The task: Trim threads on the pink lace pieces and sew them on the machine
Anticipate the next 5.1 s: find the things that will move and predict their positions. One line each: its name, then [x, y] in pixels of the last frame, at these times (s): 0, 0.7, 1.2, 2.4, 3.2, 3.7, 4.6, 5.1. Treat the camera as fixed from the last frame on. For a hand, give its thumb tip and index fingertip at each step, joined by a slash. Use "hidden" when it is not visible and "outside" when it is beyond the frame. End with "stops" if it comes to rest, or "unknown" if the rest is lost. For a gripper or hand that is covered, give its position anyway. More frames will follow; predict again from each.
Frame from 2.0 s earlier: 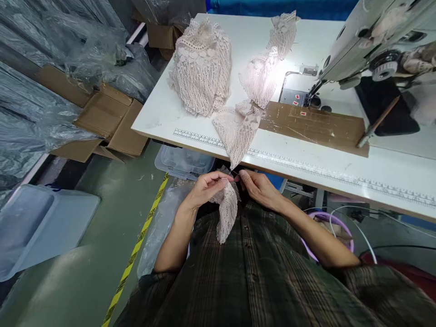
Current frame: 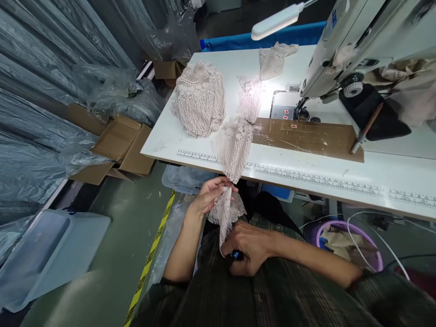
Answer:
blue-handled thread snips: [236, 255] [246, 198] [246, 198] [233, 188] [232, 188] [249, 188] [243, 204] [231, 195]
pink lace piece: [225, 213] [224, 203] [226, 204] [224, 204] [221, 205] [226, 203] hidden hidden
pink lace piece: [235, 145] [235, 145] [235, 145] [235, 145] [235, 145] [235, 145] [220, 198] [222, 204]
left hand: [223, 190]/[231, 183] [232, 191]/[232, 189] [229, 189]/[235, 185] [228, 188]/[230, 191] [226, 190]/[227, 194] [227, 202]/[224, 186] [230, 185]/[230, 182] [225, 199]/[223, 200]
right hand: [235, 270]/[240, 263] [231, 204]/[234, 199] [230, 209]/[240, 207] [233, 186]/[233, 196] [228, 194]/[232, 199] [233, 189]/[231, 189] [233, 210]/[231, 211] [232, 194]/[234, 207]

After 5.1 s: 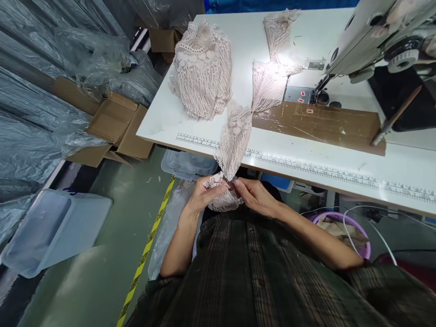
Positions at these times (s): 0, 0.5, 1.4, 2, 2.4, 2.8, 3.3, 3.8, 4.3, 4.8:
blue-handled thread snips: [233, 184] [230, 181] [252, 188] [235, 234] [245, 188] [235, 176] [226, 178] [224, 177] [223, 174] [234, 193]
pink lace piece: [234, 139] [234, 139] [234, 139] [220, 193] [220, 189] [221, 190] [218, 191] [216, 191] [216, 190] [221, 195]
left hand: [227, 188]/[224, 190] [226, 184]/[224, 186] [223, 187]/[219, 173] [196, 178]/[227, 173] [227, 179]/[228, 171] [227, 179]/[227, 180] [224, 182]/[223, 183] [221, 178]/[221, 181] [220, 177]/[219, 181] [225, 182]/[221, 177]
right hand: [235, 183]/[236, 197] [233, 182]/[231, 194] [238, 189]/[239, 183] [227, 239]/[224, 242] [236, 195]/[233, 193] [237, 181]/[234, 186] [227, 175]/[230, 190] [226, 174]/[228, 188] [224, 176]/[230, 188] [228, 200]/[235, 199]

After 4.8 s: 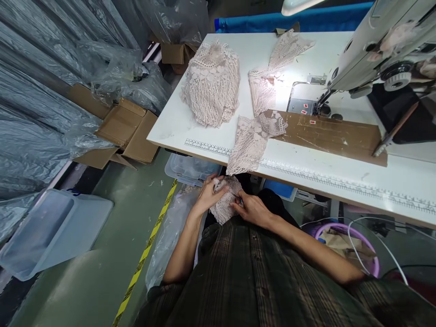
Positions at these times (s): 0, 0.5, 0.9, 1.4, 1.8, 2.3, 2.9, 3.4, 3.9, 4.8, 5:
blue-handled thread snips: [238, 199] [268, 186] [257, 193] [258, 201] [255, 214] [249, 186] [241, 187] [247, 195] [255, 182] [283, 197] [268, 197]
pink lace piece: [251, 143] [257, 161] [249, 189] [245, 199] [242, 212] [232, 199] [231, 200] [229, 199] [230, 198] hidden hidden
pink lace piece: [263, 91] [263, 91] [263, 91] [263, 91] [263, 91] [263, 91] [263, 91] [263, 91] [263, 91] [239, 168] [242, 184]
left hand: [230, 187]/[225, 182] [249, 204]/[239, 212] [252, 223]/[240, 231] [248, 219]/[243, 214] [244, 190]/[256, 185] [241, 194]/[239, 191] [239, 191]/[236, 192] [237, 192]/[234, 195] [227, 190]/[226, 180] [230, 180]/[237, 185] [241, 200]/[246, 201]
right hand: [232, 205]/[238, 205] [248, 190]/[255, 191] [242, 198]/[254, 199] [247, 205]/[249, 210] [245, 222]/[249, 227] [250, 187]/[257, 199] [243, 188]/[249, 200] [235, 199]/[241, 203] [252, 182]/[252, 170] [267, 191]/[259, 195] [258, 196]/[255, 198]

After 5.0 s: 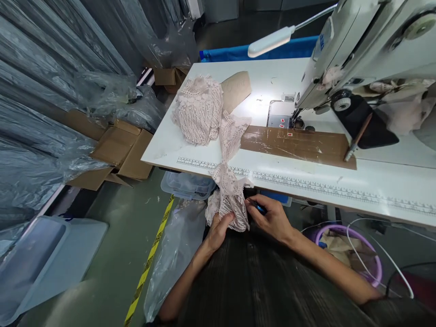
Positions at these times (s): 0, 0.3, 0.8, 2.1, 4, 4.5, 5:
blue-handled thread snips: [258, 207] [252, 209] [253, 224] [228, 197] [252, 191] [257, 200] [251, 185]
pink lace piece: [232, 197] [232, 194] [241, 212] [221, 216] [214, 220] hidden hidden
pink lace piece: [232, 134] [232, 134] [232, 134] [232, 134] [240, 216] [232, 208] [229, 213]
left hand: [233, 212]/[239, 212] [240, 217]/[246, 221] [248, 209]/[251, 207] [226, 204]/[228, 203] [219, 196]/[226, 200] [235, 191]/[228, 184] [235, 203]/[230, 199]
right hand: [248, 207]/[246, 209] [240, 212]/[242, 209] [251, 229]/[240, 222] [228, 198]/[236, 210] [236, 201]/[236, 199] [247, 203]/[245, 201] [245, 189]/[237, 179]

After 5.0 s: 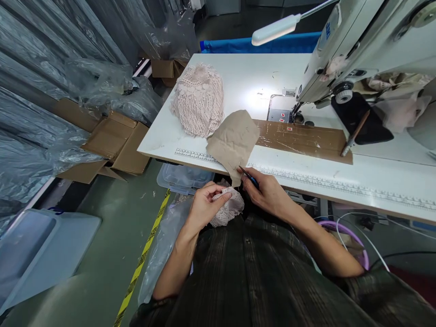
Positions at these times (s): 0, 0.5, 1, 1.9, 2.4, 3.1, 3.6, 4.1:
blue-handled thread snips: [249, 177] [257, 176] [264, 167] [255, 160] [269, 161] [302, 138] [264, 157] [265, 153]
pink lace piece: [227, 204] [221, 201] [228, 193] [234, 195] [229, 170] [240, 164] [241, 173] [238, 175]
beige fabric scrap: [234, 142] [234, 142] [243, 132] [221, 145] [221, 137] [282, 115] [239, 145] [239, 145]
left hand: [233, 194]/[228, 191] [233, 188]/[230, 189] [246, 183]/[242, 189] [248, 182]/[244, 187] [240, 157]/[238, 163] [267, 151]/[261, 161] [263, 159]/[262, 155] [256, 161]/[253, 161]
right hand: [244, 180]/[236, 171] [247, 176]/[244, 175] [252, 171]/[259, 178] [244, 165]/[251, 181] [270, 167]/[261, 166] [298, 140]/[283, 145] [268, 153]/[260, 173] [270, 151]/[261, 171]

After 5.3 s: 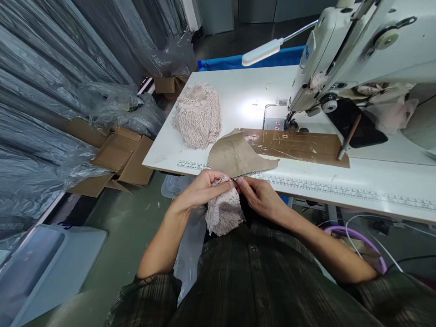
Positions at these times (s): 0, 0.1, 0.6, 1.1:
blue-handled thread snips: [236, 182] [235, 181] [238, 218] [281, 180]
pink lace piece: [223, 202] [223, 201] [219, 220] [226, 211]
left hand: [239, 186]/[231, 194] [239, 185]/[233, 193] [226, 205]/[225, 206] [227, 204]/[220, 197]
right hand: [237, 182]/[242, 196] [240, 181]/[243, 195] [229, 229]/[237, 226] [262, 180]/[267, 179]

